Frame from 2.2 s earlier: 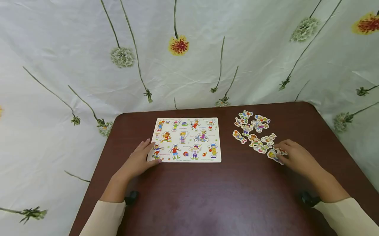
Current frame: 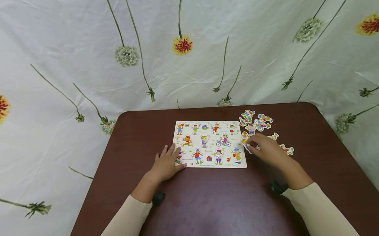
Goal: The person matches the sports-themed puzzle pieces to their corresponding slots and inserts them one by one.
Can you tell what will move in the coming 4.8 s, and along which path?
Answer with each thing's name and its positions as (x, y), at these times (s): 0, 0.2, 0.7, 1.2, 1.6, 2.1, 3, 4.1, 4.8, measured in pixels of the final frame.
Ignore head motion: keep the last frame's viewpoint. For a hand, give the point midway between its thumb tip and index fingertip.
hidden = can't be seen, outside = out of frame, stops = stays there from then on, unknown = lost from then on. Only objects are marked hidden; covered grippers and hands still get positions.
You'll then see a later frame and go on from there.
sports puzzle board: (209, 144) (213, 144) (219, 145) stops
puzzle piece of blond child in purple: (247, 147) (241, 144) (226, 143) (216, 142) stops
basketball player puzzle piece: (245, 136) (248, 137) (257, 138) stops
baseball player puzzle piece: (251, 128) (254, 128) (260, 131) stops
puzzle piece of child in red shorts: (245, 122) (249, 122) (255, 121) stops
cyclist puzzle piece: (262, 125) (265, 125) (270, 126) stops
left hand: (176, 156) (181, 157) (187, 158) (181, 157) stops
right hand: (240, 146) (234, 145) (220, 144) (210, 142) (207, 143) (208, 144) (212, 137) (255, 143) (263, 155)

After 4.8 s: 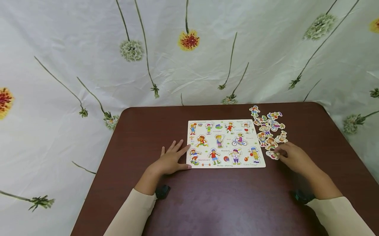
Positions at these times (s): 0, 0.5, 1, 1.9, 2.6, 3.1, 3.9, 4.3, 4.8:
puzzle piece of child in green shirt: (273, 155) (272, 151) (265, 149) (229, 134) (210, 127) stops
right hand: (268, 155) (267, 153) (258, 148) (220, 134) (202, 128) (200, 128) (200, 129) (200, 129) (204, 124)

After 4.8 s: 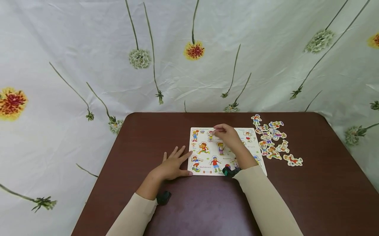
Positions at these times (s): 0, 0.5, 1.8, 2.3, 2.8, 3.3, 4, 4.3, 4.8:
basketball player puzzle piece: (264, 147) (264, 147) (264, 147) (263, 146) (263, 146) (263, 146) (255, 141) (248, 140) (229, 141)
right hand: (206, 130) (219, 127) (255, 140) (255, 146) (254, 147) (255, 146) (247, 141) (240, 141) (220, 142)

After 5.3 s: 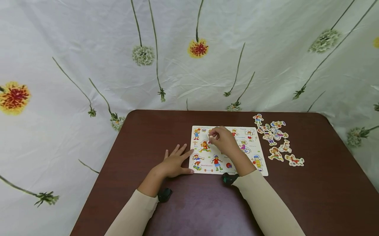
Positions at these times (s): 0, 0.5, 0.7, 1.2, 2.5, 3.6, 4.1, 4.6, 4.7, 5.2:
basketball player puzzle piece: (211, 136) (198, 133) stops
right hand: (202, 137) (191, 133) (189, 132) (189, 134) (190, 131) (221, 127) (244, 130) (261, 141) (264, 144) (266, 154)

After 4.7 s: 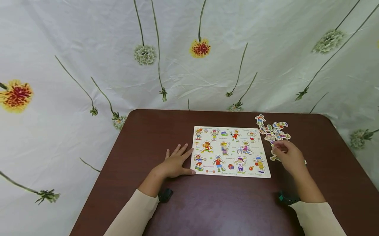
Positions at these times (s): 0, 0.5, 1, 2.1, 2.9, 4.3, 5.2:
orange runner puzzle piece: (275, 155) (276, 155) (276, 155) (256, 151) (226, 147) (206, 146) (206, 147)
right hand: (265, 144) (268, 155) (268, 155) (248, 149) (219, 146) (200, 146) (199, 147)

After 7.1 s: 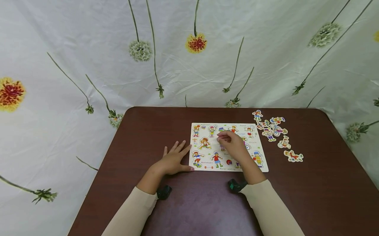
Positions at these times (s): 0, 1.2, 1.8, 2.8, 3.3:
right hand: (210, 136) (250, 127) (261, 131) (260, 134) (258, 134)

